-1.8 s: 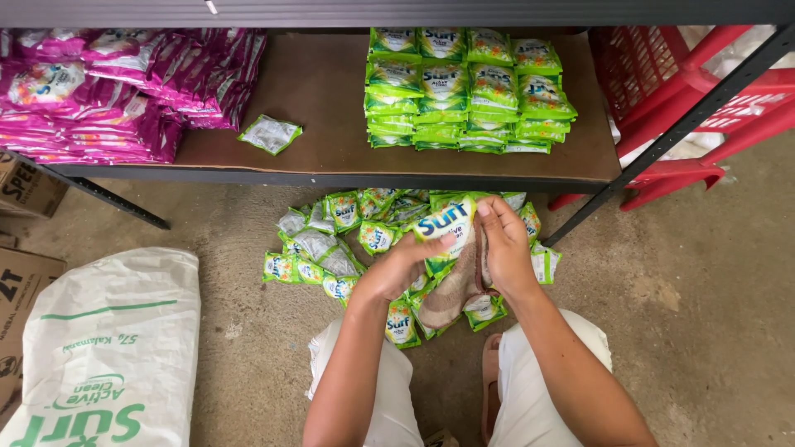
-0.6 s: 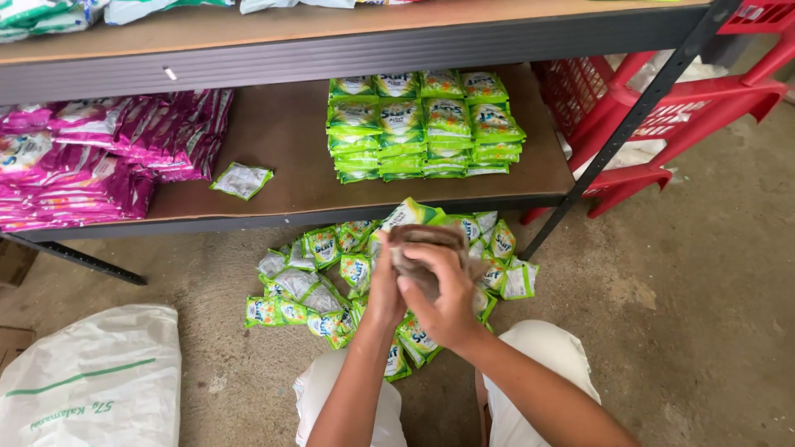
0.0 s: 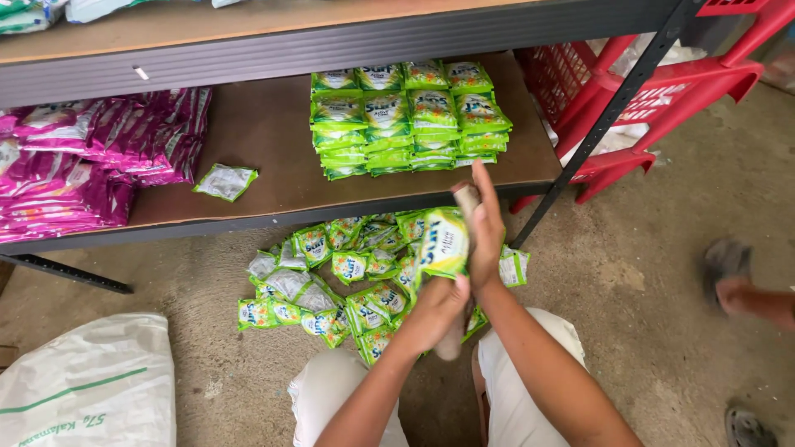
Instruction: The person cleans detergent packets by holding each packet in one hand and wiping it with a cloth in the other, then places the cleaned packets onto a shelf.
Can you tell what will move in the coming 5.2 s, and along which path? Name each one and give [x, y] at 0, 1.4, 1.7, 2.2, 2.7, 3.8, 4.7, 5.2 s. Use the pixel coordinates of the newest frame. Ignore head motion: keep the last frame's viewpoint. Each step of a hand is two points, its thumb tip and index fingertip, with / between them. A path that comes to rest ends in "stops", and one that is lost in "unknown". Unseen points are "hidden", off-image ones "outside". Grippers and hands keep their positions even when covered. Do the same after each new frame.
strip of green Surf detergent packets: [443, 245] [404, 240] [386, 228] [380, 228] [401, 240] [388, 225] [415, 252] [430, 266]
brown wiping cloth: [462, 267] [446, 248] [422, 242] [416, 241] [424, 259] [415, 255] [425, 246] [450, 285]
left hand: [456, 268]/[467, 249] [427, 270]/[434, 247] [388, 255]/[414, 232] [392, 252]/[411, 232] [393, 254]/[414, 227] [357, 250]/[397, 232] [403, 264]/[423, 240] [457, 284]/[446, 280]
right hand: [478, 212]/[475, 163] [435, 278]/[436, 222] [414, 276]/[417, 233] [407, 263]/[399, 230] [424, 246]/[417, 195] [399, 315]/[399, 254] [427, 279]/[406, 221] [474, 228]/[465, 189]

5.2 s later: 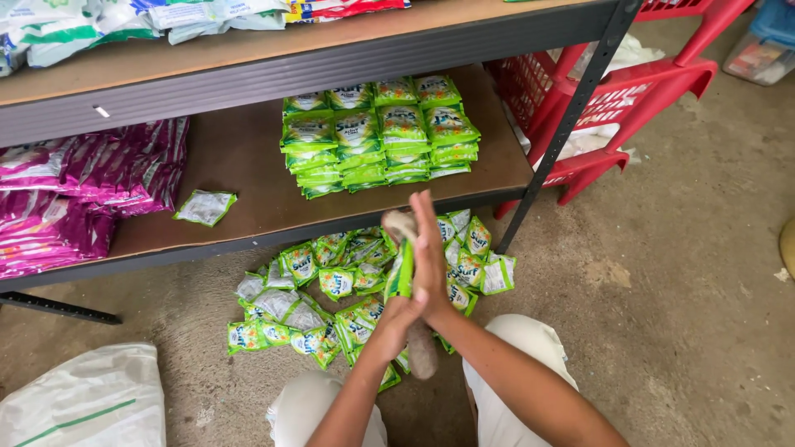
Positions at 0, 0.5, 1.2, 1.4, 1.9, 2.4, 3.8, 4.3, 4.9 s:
strip of green Surf detergent packets: [401, 273] [379, 228] [371, 254] [393, 258] [354, 269] [362, 261] [386, 286] [389, 282] [391, 266]
brown wiping cloth: [414, 292] [384, 275] [392, 308] [400, 318] [396, 333] [406, 311] [413, 320] [412, 317] [407, 305]
left hand: [427, 289]/[421, 285] [345, 269]/[371, 247] [382, 279]/[389, 252] [393, 299]/[395, 243] [312, 257]/[352, 234] [359, 269]/[385, 253] unknown
right hand: [431, 234]/[423, 195] [360, 306]/[354, 254] [389, 272]/[392, 225] [417, 232]/[401, 212] [378, 243]/[375, 243] [395, 264]/[395, 227] [385, 258]/[394, 238] [383, 258]/[390, 239] [386, 238]/[391, 224]

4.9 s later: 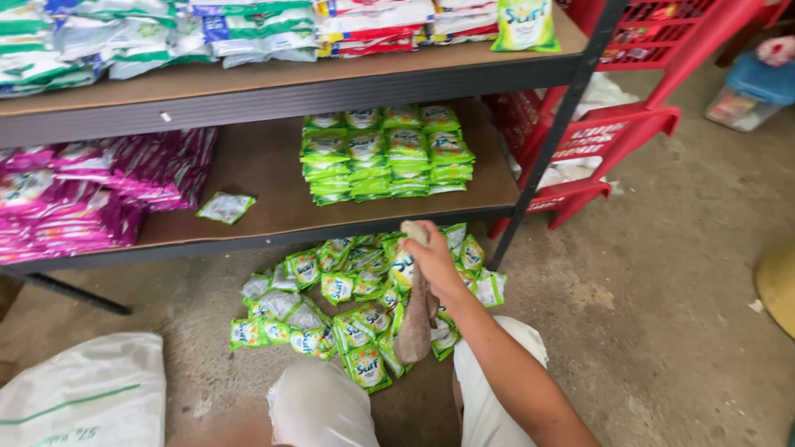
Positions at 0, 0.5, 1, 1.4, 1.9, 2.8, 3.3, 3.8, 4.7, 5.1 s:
strip of green Surf detergent packets: [404, 268] [399, 258] [386, 256] [391, 267] [394, 257] [351, 262] [384, 265] [383, 249] [363, 248] [352, 252]
brown wiping cloth: [416, 304] [408, 299] [406, 291] [393, 302] [401, 279] [408, 281] [388, 312] [403, 299] [388, 299] [395, 289]
left hand: [300, 358]/[320, 356] [411, 269]/[393, 229] [378, 258]/[393, 239] [380, 267]/[403, 253] [368, 257]/[397, 246] [296, 246]/[335, 228] [346, 245]/[376, 238] [348, 247]/[359, 258] [372, 256]/[364, 236] [357, 250]/[354, 240]
right hand: [401, 242]/[406, 230] [413, 228]/[412, 220] [424, 225]/[414, 220] [393, 246]/[386, 235] [424, 228]/[409, 223] [379, 280]/[384, 262] [396, 247]/[391, 242] [402, 234]/[399, 227] [391, 242]/[393, 233] [395, 243]/[396, 242]

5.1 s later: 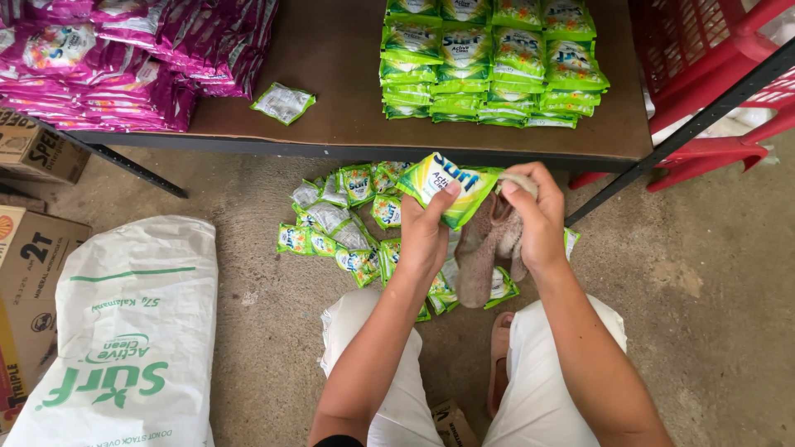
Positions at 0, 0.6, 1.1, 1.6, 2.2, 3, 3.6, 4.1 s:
strip of green Surf detergent packets: [447, 187] [469, 217] [484, 202] [487, 205] [480, 218] [490, 205] [461, 185] [502, 190]
brown wiping cloth: [491, 242] [502, 254] [489, 252] [490, 264] [485, 261] [499, 253] [499, 257] [499, 260]
left hand: [455, 187]/[452, 173] [457, 191]/[471, 185] [474, 216]/[495, 179] [504, 222]/[501, 175] [505, 222]/[504, 175] [495, 208]/[506, 174] [468, 188]/[455, 146] [443, 177]/[461, 156]
right hand: [504, 186]/[504, 185] [486, 202]/[493, 193] [479, 220]/[484, 205] [516, 195]/[525, 189] [504, 196]/[516, 190] [536, 168]/[535, 167] [453, 250]/[464, 196] [513, 198]/[512, 193]

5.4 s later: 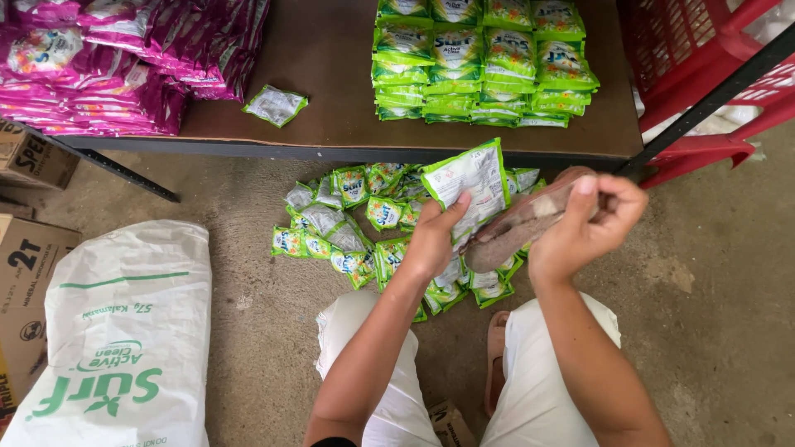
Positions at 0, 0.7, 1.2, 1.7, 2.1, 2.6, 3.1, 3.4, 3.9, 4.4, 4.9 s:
strip of green Surf detergent packets: [470, 189] [508, 200] [476, 199] [407, 170] [409, 178] [430, 177] [460, 203] [460, 208] [489, 244] [429, 211] [467, 216]
brown wiping cloth: [522, 223] [497, 257] [481, 254] [445, 213] [480, 201] [487, 262] [481, 265] [484, 250] [527, 268] [509, 263] [523, 234]
left hand: [466, 195]/[482, 187] [489, 212]/[516, 195] [478, 206]/[498, 192] [431, 182]/[440, 173] [420, 179]/[426, 167] [424, 188]/[448, 174] [462, 221]/[485, 210] [457, 220]/[480, 208] [484, 244]/[491, 218] [396, 188]/[412, 164] [454, 230]/[468, 203]
right hand: [582, 178]/[598, 182] [557, 165]/[559, 123] [505, 211]/[507, 138] [454, 214]/[467, 182] [526, 191]/[527, 189] [476, 237]/[463, 195] [505, 196]/[506, 152] [491, 214]/[501, 174] [540, 158]/[511, 165] [470, 253]/[476, 232] [488, 201]/[503, 184]

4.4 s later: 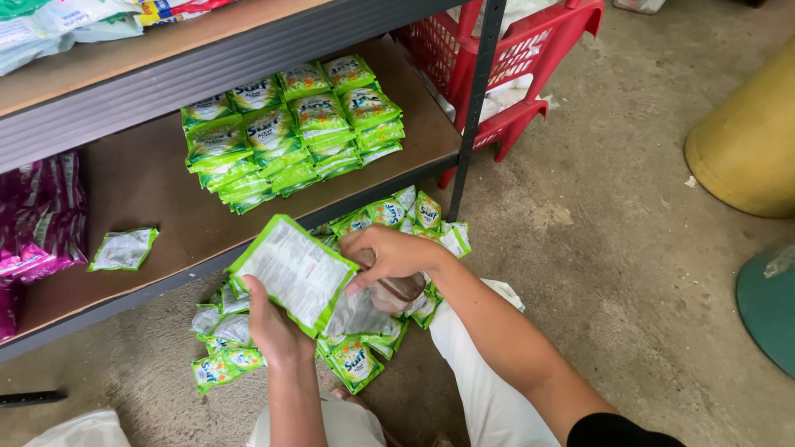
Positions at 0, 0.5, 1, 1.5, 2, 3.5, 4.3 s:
strip of green Surf detergent packets: [298, 278] [334, 265] [331, 268] [350, 261] [336, 267] [369, 266] [315, 268]
brown wiping cloth: [391, 286] [384, 258] [381, 240] [361, 226] [324, 256] [381, 275] [402, 238]
left hand: [252, 275]/[264, 245] [328, 283]/[338, 251] [291, 271]/[320, 251] [340, 289]/[378, 268] [324, 275]/[359, 247] [352, 280]/[378, 257] [241, 265]/[291, 229]
right hand: [354, 294]/[353, 273] [340, 246]/[348, 225] [371, 205]/[374, 188] [366, 214]/[350, 179] [334, 259]/[318, 221] [381, 201]/[365, 205] [388, 212]/[388, 201]

